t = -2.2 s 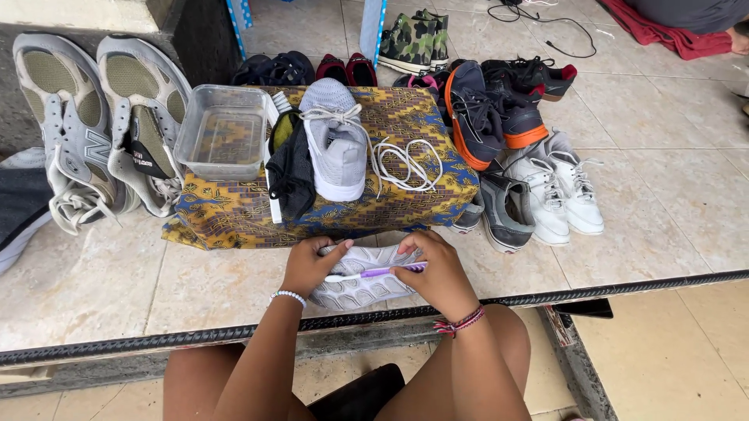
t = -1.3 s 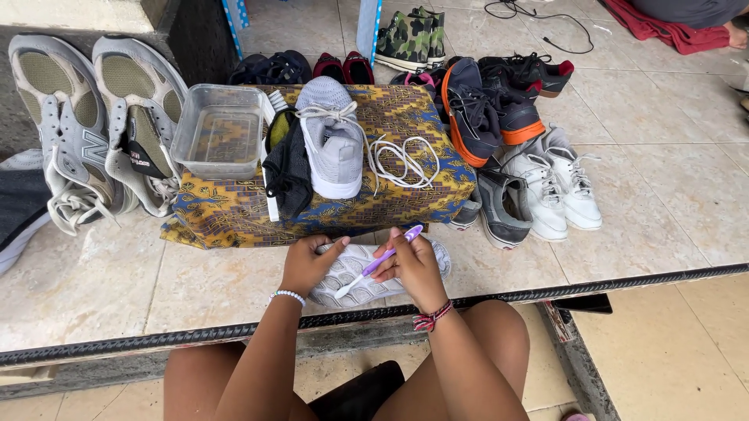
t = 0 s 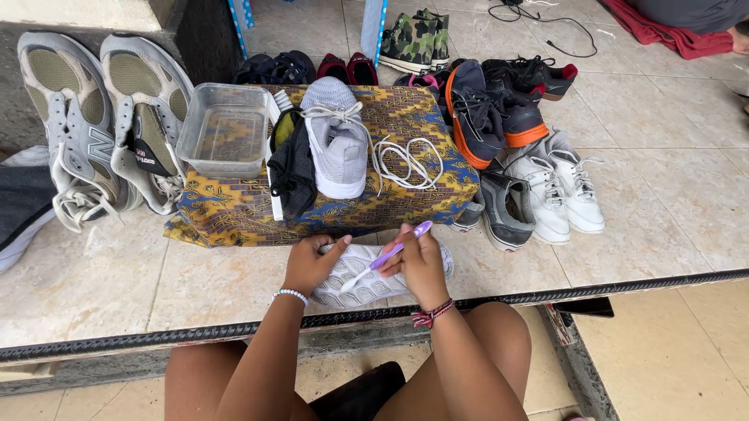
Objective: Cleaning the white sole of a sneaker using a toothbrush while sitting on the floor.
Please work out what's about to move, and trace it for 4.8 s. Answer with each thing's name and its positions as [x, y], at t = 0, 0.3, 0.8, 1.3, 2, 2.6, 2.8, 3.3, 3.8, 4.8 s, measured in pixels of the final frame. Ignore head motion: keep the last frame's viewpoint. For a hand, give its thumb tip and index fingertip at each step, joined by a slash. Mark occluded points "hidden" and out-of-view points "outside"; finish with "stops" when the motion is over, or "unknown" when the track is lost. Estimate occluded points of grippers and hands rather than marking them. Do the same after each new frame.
purple and white toothbrush: [386, 256] [399, 244] [386, 252] [382, 258] [388, 249] [382, 253] [380, 258] [381, 264] [378, 238] [379, 245]
left hand: [348, 240]/[337, 261] [349, 240]/[337, 262] [348, 240]/[336, 262] [347, 238]/[336, 261] [338, 233]/[328, 267] [324, 234]/[322, 265] [322, 234]/[329, 263] [320, 235]/[332, 256] [319, 235]/[326, 263] [311, 232]/[332, 253]
right hand: [410, 226]/[399, 242] [432, 221]/[415, 234] [412, 223]/[399, 239] [406, 227]/[394, 242] [418, 222]/[404, 236] [408, 225]/[394, 239] [402, 228]/[390, 242] [393, 232]/[387, 250] [405, 227]/[388, 239] [398, 228]/[389, 246]

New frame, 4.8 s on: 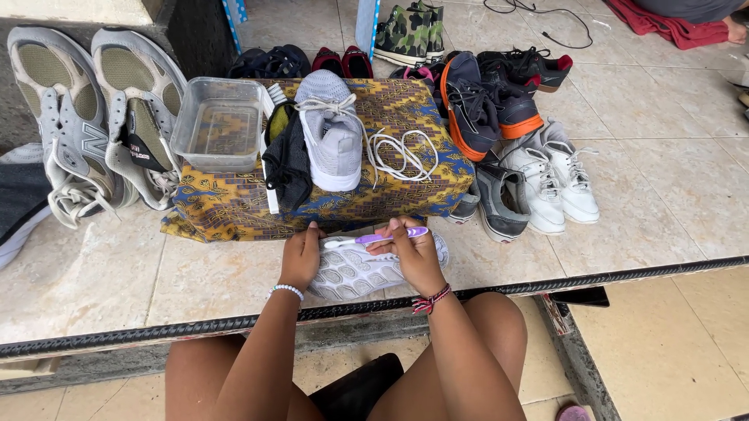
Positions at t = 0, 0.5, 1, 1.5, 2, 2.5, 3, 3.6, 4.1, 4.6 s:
purple and white toothbrush: [376, 237] [376, 240] [374, 252] [382, 245] [382, 244] [379, 246] [375, 250] [379, 245] [380, 243] [374, 255]
left hand: [308, 225]/[329, 246] [307, 229]/[329, 240] [309, 234]/[325, 229] [317, 235]/[332, 240] [314, 236]/[330, 243] [314, 236]/[329, 244] [313, 237]/[327, 246] [312, 239]/[324, 246] [315, 234]/[319, 257] [315, 231]/[317, 256]

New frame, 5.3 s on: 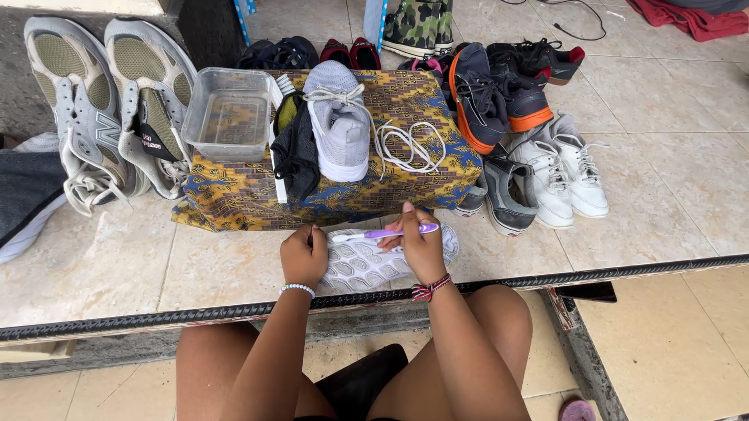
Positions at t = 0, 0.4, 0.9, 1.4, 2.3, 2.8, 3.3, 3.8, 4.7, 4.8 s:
right hand: [412, 205]/[398, 233] [409, 206]/[398, 235] [408, 206]/[400, 234] [403, 213]/[395, 239] [406, 208]/[398, 239] [385, 216]/[382, 241] [393, 207]/[387, 233] [396, 216]/[388, 242] [400, 210]/[390, 239] [401, 211]/[391, 240]

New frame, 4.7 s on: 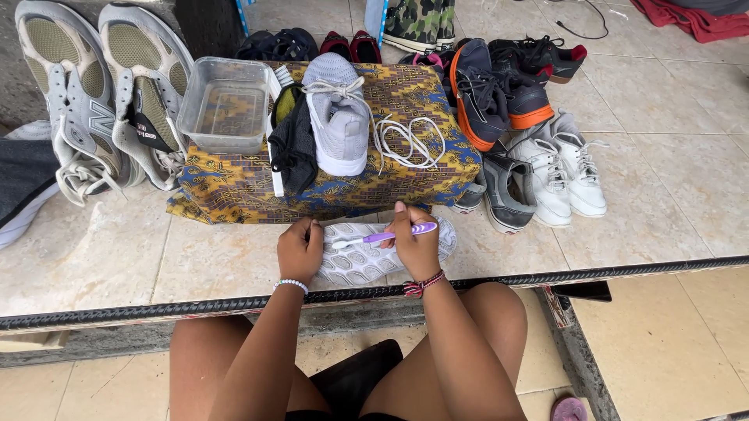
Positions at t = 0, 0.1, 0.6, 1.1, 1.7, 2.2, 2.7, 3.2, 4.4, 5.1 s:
right hand: [400, 206]/[389, 235] [401, 206]/[390, 236] [404, 206]/[395, 233] [372, 237]/[366, 242] [374, 236]/[361, 244] [374, 230]/[362, 247] [381, 225]/[365, 244] [382, 223]/[367, 239] [381, 227]/[376, 250] [382, 221]/[370, 236]

